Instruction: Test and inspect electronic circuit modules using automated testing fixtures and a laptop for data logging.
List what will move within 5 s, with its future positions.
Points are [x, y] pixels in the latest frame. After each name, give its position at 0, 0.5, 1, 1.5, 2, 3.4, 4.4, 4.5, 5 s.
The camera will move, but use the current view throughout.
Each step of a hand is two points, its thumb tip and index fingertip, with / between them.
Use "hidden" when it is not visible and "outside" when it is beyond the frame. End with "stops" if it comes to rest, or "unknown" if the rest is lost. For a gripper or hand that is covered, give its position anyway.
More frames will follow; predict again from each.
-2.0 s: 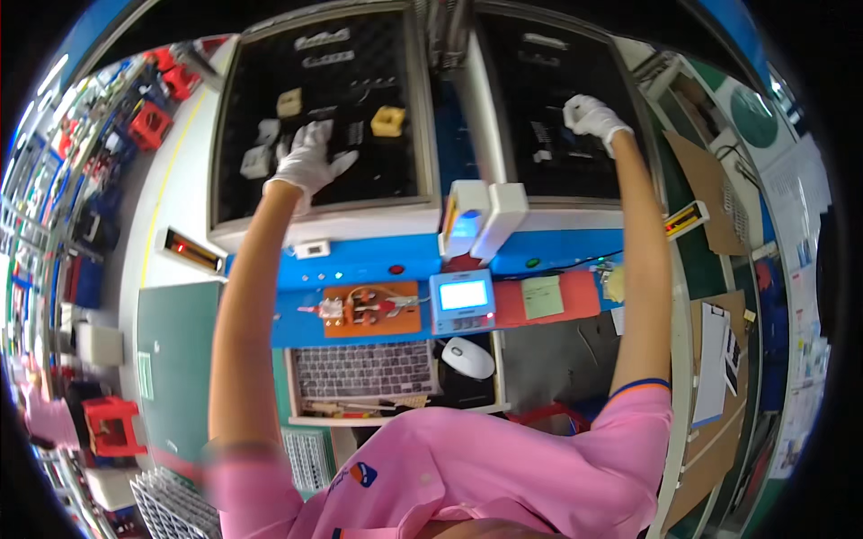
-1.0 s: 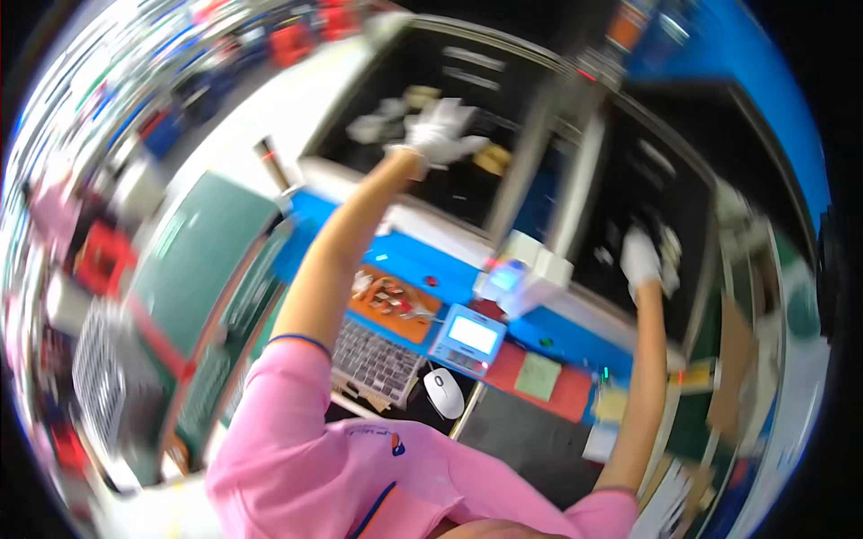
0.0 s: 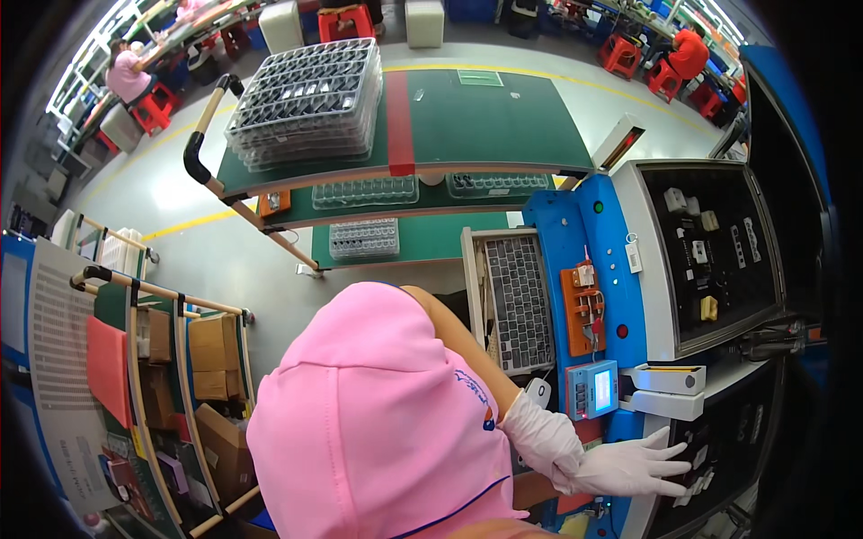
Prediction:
clear plastic compartment tray: [365, 191] [365, 191] [365, 191] [362, 189] [348, 225] [480, 135] [443, 133] [454, 130] [508, 116]
left hand: [554, 483]/[557, 471] [632, 279]/[650, 280] [585, 176]/[571, 110] [367, 199]/[363, 188] [349, 265]/[343, 263] [526, 184]/[510, 159] [489, 109]/[506, 104] [558, 157]/[565, 134] [533, 134]/[531, 112]
right hand: [690, 418]/[715, 421] [578, 360]/[590, 353] [424, 312]/[432, 315] [457, 311]/[475, 340] [467, 313]/[471, 340] [460, 325]/[458, 322] [464, 313]/[464, 316] [466, 314]/[467, 320] [464, 310]/[468, 330]

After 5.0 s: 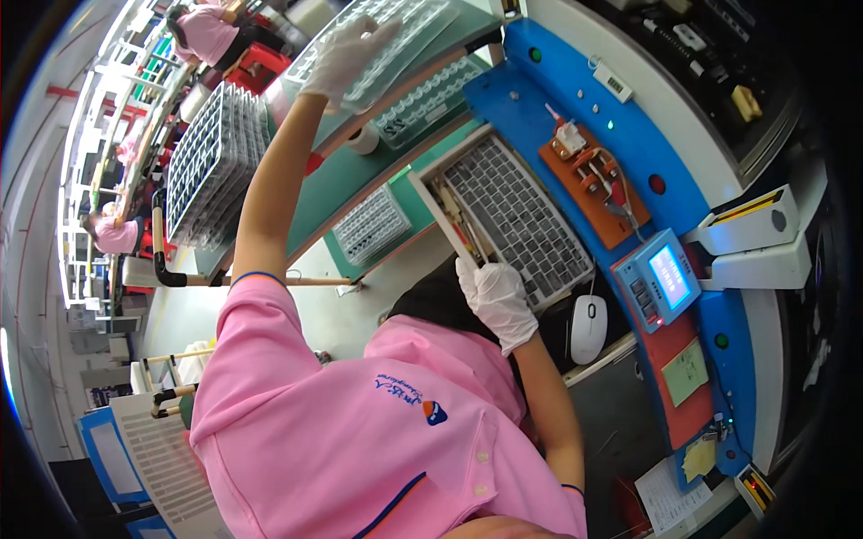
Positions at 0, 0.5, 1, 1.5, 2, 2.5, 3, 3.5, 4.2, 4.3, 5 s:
red-handled toggle clamp lever: hidden hidden hidden hidden [621, 188] [635, 212] [643, 216] [642, 212] [623, 210] [616, 199] [605, 187]
small black electronic module: hidden hidden hidden hidden hidden [574, 120] hidden hidden [563, 134] stops
left hand: [403, 38]/[395, 19] [402, 76]/[407, 48] [202, 66]/[204, 63] [220, 84]/[220, 85] [196, 71]/[197, 69] [569, 123]/[583, 119] [565, 145]/[581, 140] [536, 152]/[575, 137] [221, 81]/[218, 78] [229, 102]/[226, 111] [211, 92]/[201, 92]
right hand: [458, 267]/[477, 285] [447, 276]/[460, 293] [461, 279]/[473, 302] [539, 231]/[541, 242] [610, 173]/[614, 153] [635, 217]/[636, 197] [641, 273]/[648, 252] [639, 194]/[641, 186] [623, 205]/[622, 196] [612, 190]/[612, 181] [599, 183]/[598, 174]

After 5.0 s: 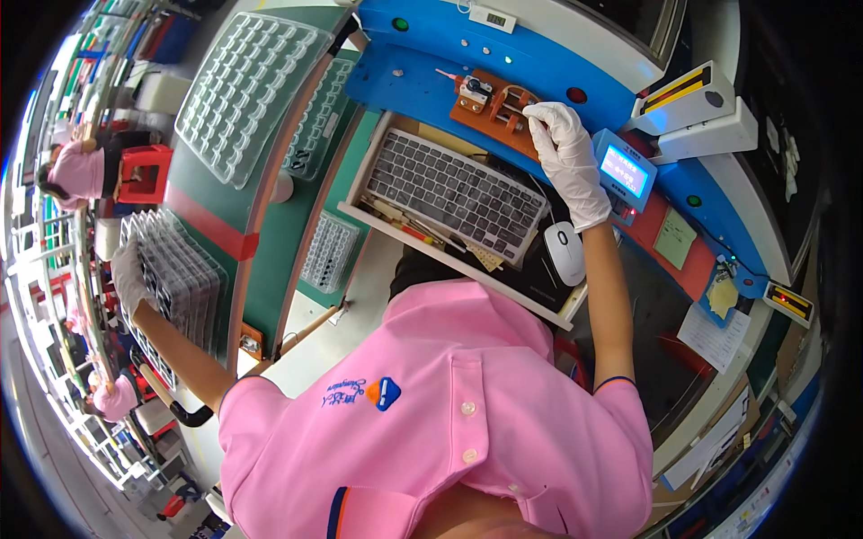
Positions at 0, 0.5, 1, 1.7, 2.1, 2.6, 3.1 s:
red-handled toggle clamp lever: [538, 120] [542, 112] [547, 103] [595, 138] [593, 139] [544, 121] [540, 119]
small black electronic module: [475, 88] [475, 88] [475, 88] [479, 71] [615, 150] [538, 110] [800, 142]
left hand: [119, 237]/[111, 242] [120, 243]/[127, 246] [128, 275]/[122, 277] [468, 74]/[470, 49] [481, 92]/[489, 81] [490, 91]/[497, 78] [488, 88]/[498, 76]
right hand: [530, 119]/[526, 110] [533, 117]/[525, 83] [561, 125]/[553, 92] [493, 83]/[481, 56] [603, 152]/[609, 131] [549, 118]/[548, 101] [797, 150]/[801, 144]

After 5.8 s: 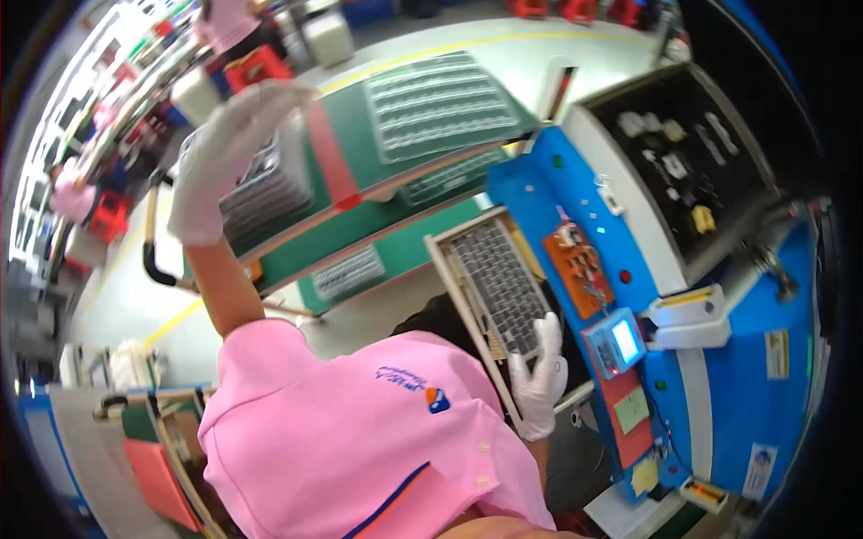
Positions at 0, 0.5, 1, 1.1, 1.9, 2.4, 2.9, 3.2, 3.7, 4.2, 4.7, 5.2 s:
red-handled toggle clamp lever: [585, 271] [585, 271] [594, 270] [606, 280] [624, 295] [624, 295] [624, 295] [624, 295] [611, 306] [583, 290] [562, 277] [562, 277]
small black electronic module: [569, 233] [569, 233] [569, 233] [569, 233] [570, 221] [581, 217] [600, 261] [595, 293] [626, 299] [635, 228] [684, 161] [682, 173]
small black electronic module: hidden hidden hidden hidden hidden hidden [564, 198] [582, 231] stops
left hand: [280, 109]/[298, 109] [295, 106]/[277, 109] [269, 104]/[265, 109] [270, 101]/[268, 110] [287, 96]/[277, 102] [269, 95]/[258, 105] [557, 199]/[560, 190] [576, 233]/[583, 232] [572, 233]/[581, 229] [617, 202]/[631, 194] [669, 161]/[679, 151] [651, 149]/[655, 141]
right hand: [521, 353]/[551, 321] [488, 324]/[517, 292] [599, 266]/[611, 246] [608, 270]/[618, 252] [563, 225]/[566, 213] [573, 228]/[582, 215] [594, 272]/[605, 258] [590, 298]/[602, 282] [621, 293]/[633, 283] [639, 216]/[646, 207] [682, 160]/[688, 157] [678, 187]/[695, 179]

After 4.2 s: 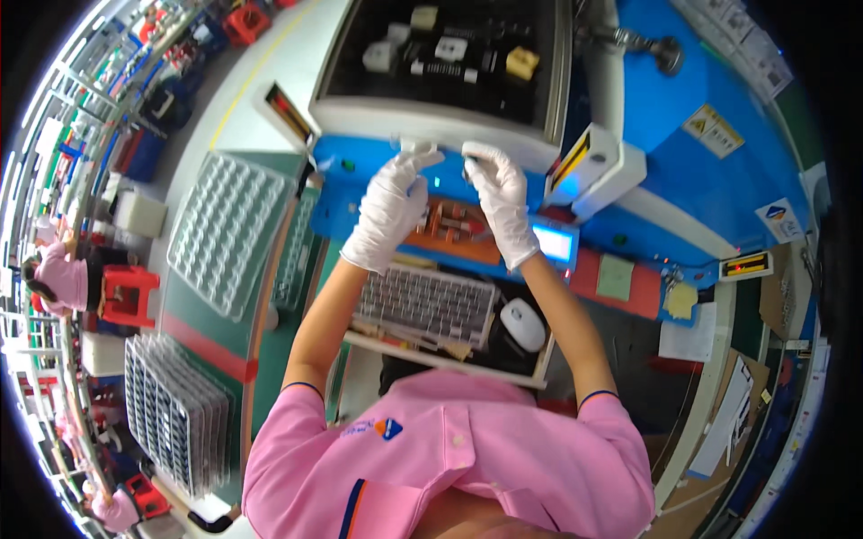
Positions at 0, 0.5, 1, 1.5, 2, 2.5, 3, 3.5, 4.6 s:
red-handled toggle clamp lever: [483, 237] [459, 236] [459, 236] [459, 236] [462, 233] [467, 231] [472, 227] [506, 230] [473, 227]
small black electronic module: [469, 164] [461, 35] [465, 58] [465, 58] [465, 58] hidden hidden hidden hidden
small black electronic module: [421, 221] [422, 219] [422, 219] [422, 219] [422, 219] [422, 219] [422, 219] [410, 217] [478, 213]
left hand: [427, 165]/[433, 143] [446, 54]/[447, 35] [411, 78]/[407, 65] [415, 169]/[408, 178] [157, 356]/[129, 338] [175, 430]/[169, 434] [139, 440]/[129, 435] [267, 311]/[266, 298] [405, 239]/[427, 213]
right hand: [461, 153]/[459, 137] [457, 38]/[460, 29] [473, 80]/[481, 56] [498, 207]/[507, 200] [479, 254]/[480, 227] [466, 280]/[461, 243] [492, 232]/[493, 228] [412, 226]/[406, 216] [483, 225]/[485, 207]

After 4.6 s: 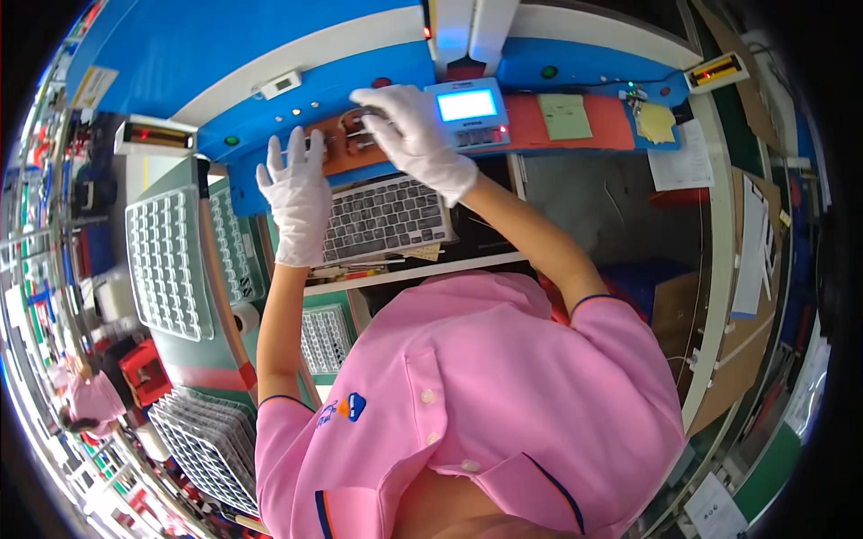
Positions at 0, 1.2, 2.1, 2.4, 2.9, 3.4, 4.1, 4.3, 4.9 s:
small black electronic module: [361, 108] hidden hidden hidden outside outside hidden hidden hidden
left hand: [311, 172]/[319, 136] outside [613, 70]/[603, 52] [536, 97]/[534, 85] [528, 98]/[529, 89] [525, 121]/[534, 104] [133, 344]/[140, 339] [133, 306]/[137, 317] [147, 313]/[145, 319]
right hand: [372, 118]/[359, 98] outside outside outside [644, 92]/[675, 90] [611, 95]/[647, 74] [396, 299]/[350, 274] [397, 300]/[353, 271] [401, 300]/[357, 273]

